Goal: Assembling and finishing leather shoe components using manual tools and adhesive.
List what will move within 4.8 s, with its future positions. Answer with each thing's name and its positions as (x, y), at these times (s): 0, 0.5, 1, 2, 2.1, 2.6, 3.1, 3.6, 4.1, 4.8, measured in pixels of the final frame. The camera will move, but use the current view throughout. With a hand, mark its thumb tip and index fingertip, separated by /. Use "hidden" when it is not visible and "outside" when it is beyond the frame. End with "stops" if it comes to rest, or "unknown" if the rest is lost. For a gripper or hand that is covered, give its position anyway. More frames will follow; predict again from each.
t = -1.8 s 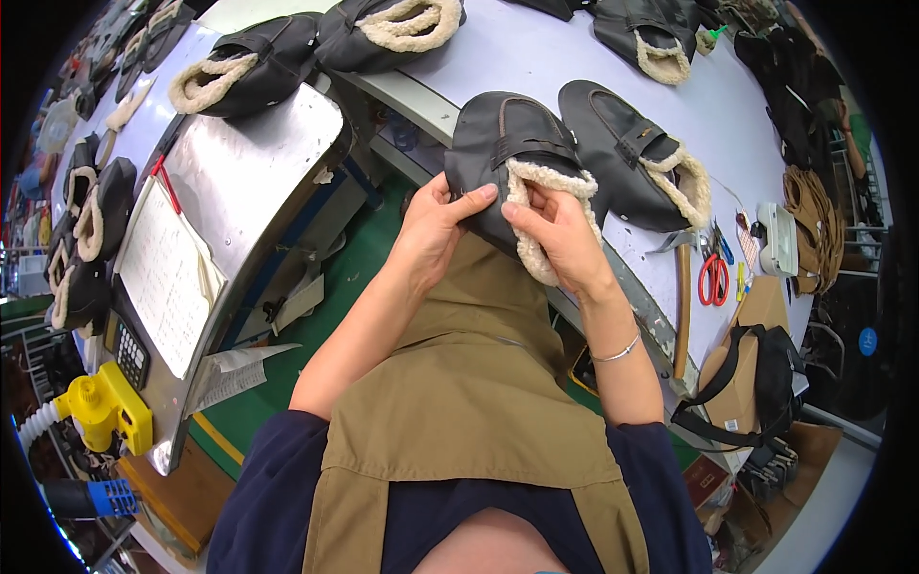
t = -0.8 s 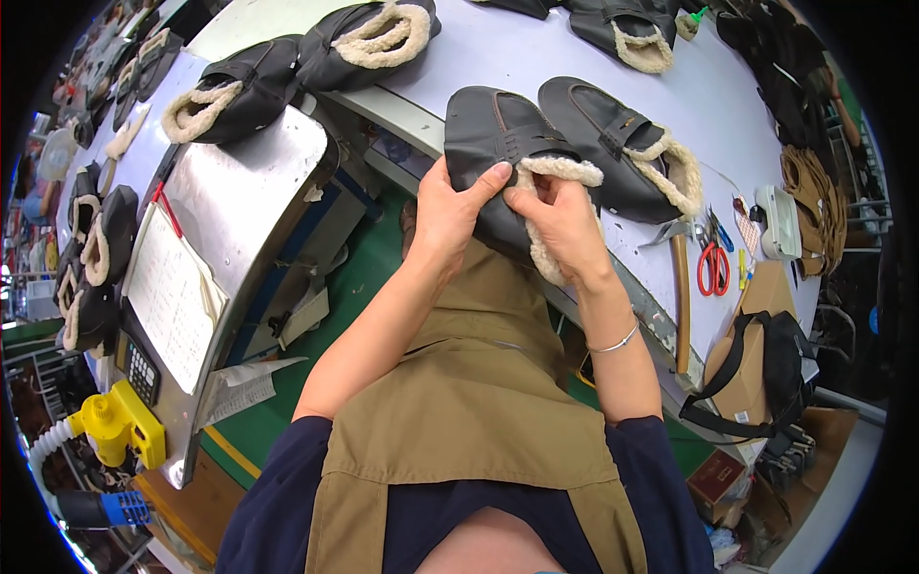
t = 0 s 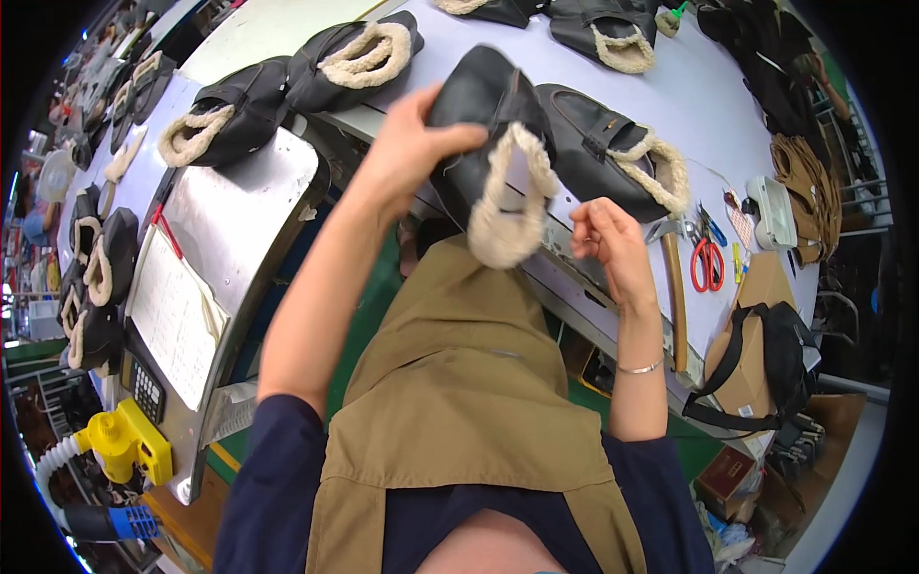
black leather fleece-lined shoe upper: (491, 143) (549, 130) (547, 126) (535, 121) stops
left hand: (487, 135)/(485, 102) (512, 172)/(527, 141) (470, 154)/(479, 149) (487, 182)/(485, 175) (488, 181)/(485, 174) (501, 178)/(511, 163) (504, 158)/(498, 148) (501, 175)/(522, 165) (506, 182)/(514, 171) (508, 169)/(512, 153)
right hand: (593, 209)/(570, 212) (592, 191)/(581, 189) (522, 180)/(513, 185) (512, 182)/(500, 188) (509, 186)/(498, 194) (507, 186)/(501, 204) (506, 188)/(497, 200) (518, 184)/(503, 192) (522, 177)/(505, 188) (510, 175)/(500, 182)

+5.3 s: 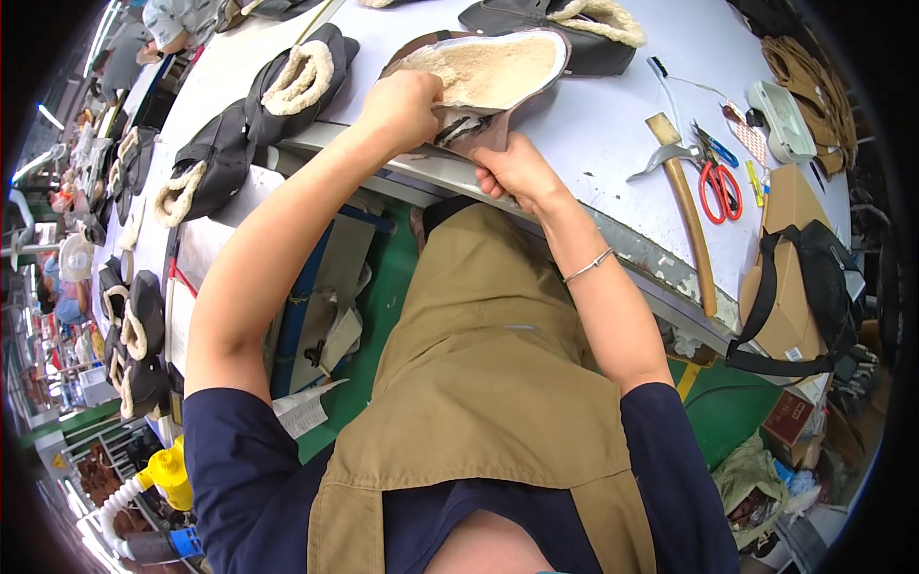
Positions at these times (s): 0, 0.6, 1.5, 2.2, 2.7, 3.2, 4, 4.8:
black leather fleece-lined shoe upper: (481, 79) (470, 70) (498, 163) (501, 150) (497, 155) (504, 156) (513, 160) (510, 153)
left hand: (429, 115)/(434, 100) (449, 84)/(460, 72) (437, 130)/(480, 136) (451, 127)/(486, 133) (484, 154)/(485, 143) (483, 143)/(486, 139) (475, 120)/(486, 122) (471, 113)/(482, 115)
right hand: (473, 152)/(474, 163) (526, 110)/(498, 128) (494, 208)/(519, 204) (520, 212)/(520, 192) (498, 193)/(515, 198) (499, 178)/(519, 189) (511, 243)/(522, 226) (497, 226)/(510, 224)

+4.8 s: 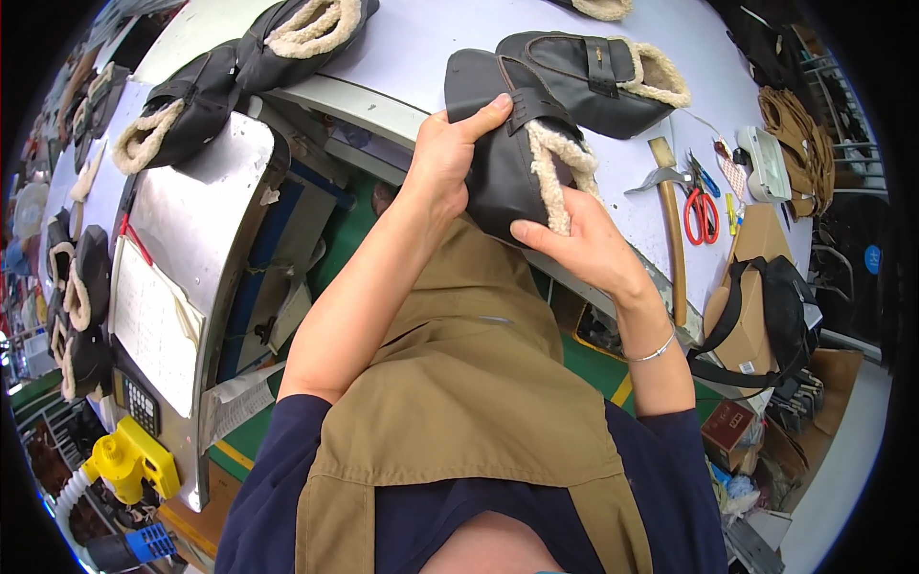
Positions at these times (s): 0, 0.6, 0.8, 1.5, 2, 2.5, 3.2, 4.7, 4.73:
black leather fleece-lined shoe upper: (517, 146) (513, 140) (506, 151) hidden hidden hidden outside stops
black leather fleece-lined shoe upper: (596, 80) (596, 80) (596, 80) (593, 40) (504, 66) (504, 65) (505, 61) (498, 97) (499, 98)
left hand: (507, 100)/(511, 104) (517, 133)/(514, 125) (489, 114)/(498, 119) (548, 6)/(535, 2) (457, 143)/(465, 97) (469, 130)/(471, 111) (464, 117)/(455, 114) (487, 117)/(504, 94) (489, 116)/(507, 94)
right hand: (516, 218)/(522, 217) (501, 202)/(500, 187) (493, 220)/(497, 208) (603, 148)/(595, 132) (535, 120)/(517, 102) (498, 133)/(499, 112) (494, 113)/(493, 107) outside outside

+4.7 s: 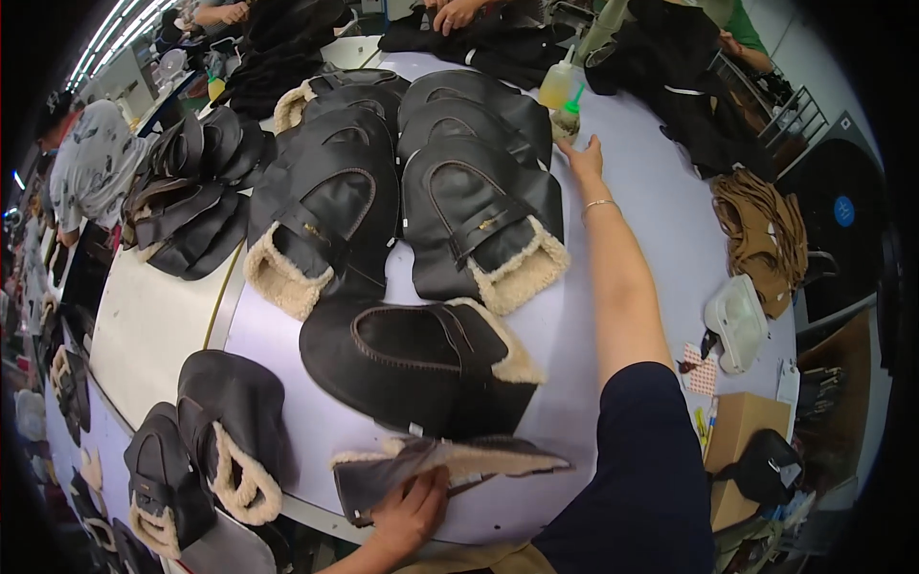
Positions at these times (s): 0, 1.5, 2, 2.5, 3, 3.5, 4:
black leather fleece-lined shoe upper: (438, 465) (465, 449) (466, 450) stops
glue bottle with green nozzle: (564, 123) (531, 552) (523, 549) (529, 550) (530, 550) (521, 559) (525, 560)
left hand: (435, 492)/(445, 471) (451, 486)/(441, 474) stops
right hand: (555, 138)/(590, 127) (522, 549)/(545, 524) (518, 548)/(543, 522) (521, 541)/(545, 530) (516, 542)/(537, 533) (512, 549)/(532, 540) (518, 549)/(539, 542)

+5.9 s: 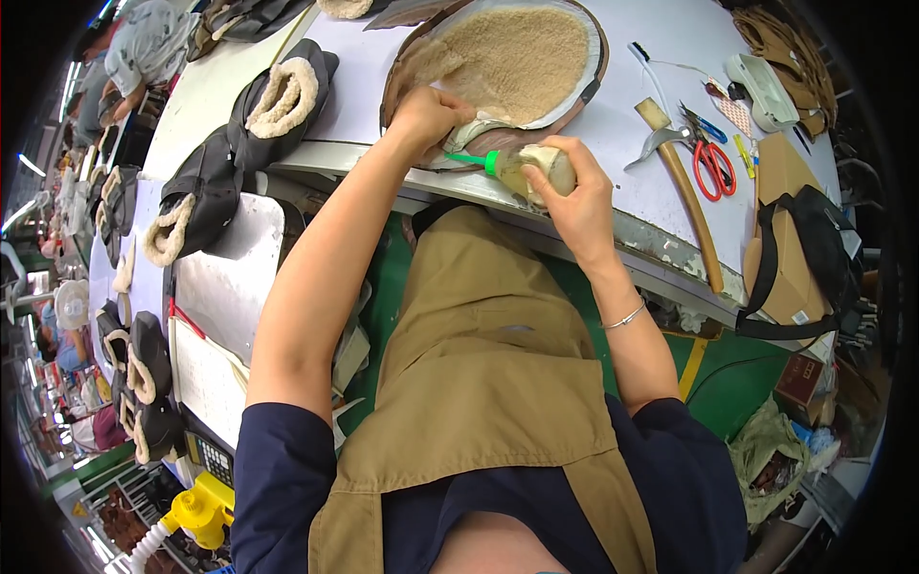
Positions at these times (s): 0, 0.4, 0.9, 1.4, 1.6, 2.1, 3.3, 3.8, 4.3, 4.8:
black leather fleece-lined shoe upper: (495, 75) (500, 78) (497, 75) (489, 75) (486, 75) (489, 72) (474, 72) (468, 71) stops
glue bottle with green nozzle: (536, 171) (562, 160) (577, 163) (601, 163) (601, 171) (587, 151) (560, 158) (599, 150) (592, 151) (585, 155)
left hand: (475, 115)/(471, 117) (475, 112)/(470, 117) (477, 111)/(471, 115) (468, 112)/(464, 115) (464, 112)/(459, 115) (465, 112)/(460, 116) (462, 110)/(460, 112) (457, 112)/(457, 115) stops
right hand: (538, 160)/(558, 141) (549, 163)/(571, 140) (569, 167)/(591, 143) (596, 167)/(618, 144) (594, 177)/(619, 153) (575, 148)/(600, 130) (557, 169)/(571, 139) (589, 160)/(611, 132) (580, 163)/(602, 135) (575, 155)/(606, 133)

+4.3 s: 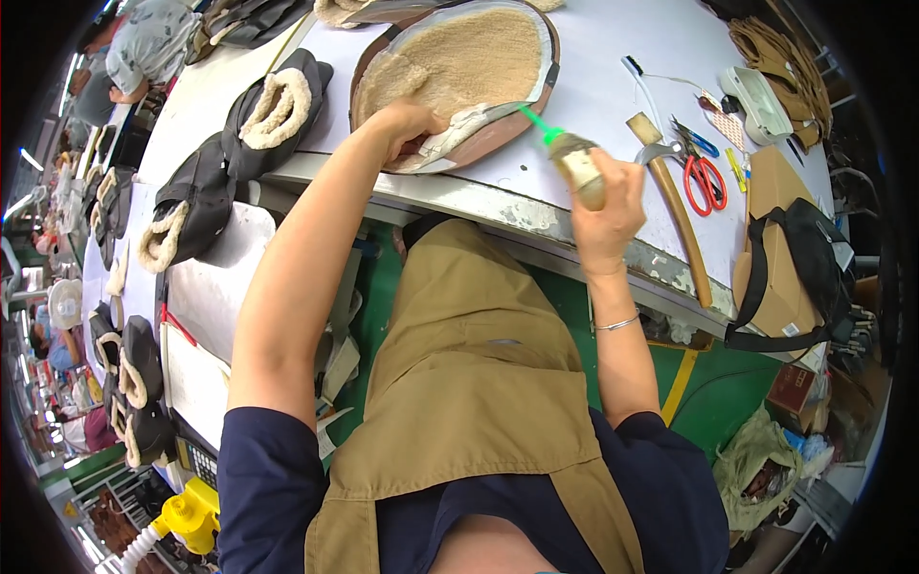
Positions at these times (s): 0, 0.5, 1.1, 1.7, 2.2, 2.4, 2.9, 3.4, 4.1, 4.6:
glue bottle with green nozzle: (577, 166) (570, 172) (525, 173) (537, 169) (539, 164) (523, 185) (526, 171) (530, 180) (518, 175) (514, 191)
right hand: (565, 178)/(587, 151) (560, 171)/(591, 149) (513, 170)/(537, 149) (526, 168)/(550, 141) (530, 170)/(547, 142) (515, 186)/(536, 160) (517, 170)/(539, 151) (518, 174)/(538, 157) (507, 171)/(526, 150) (501, 184)/(523, 160)

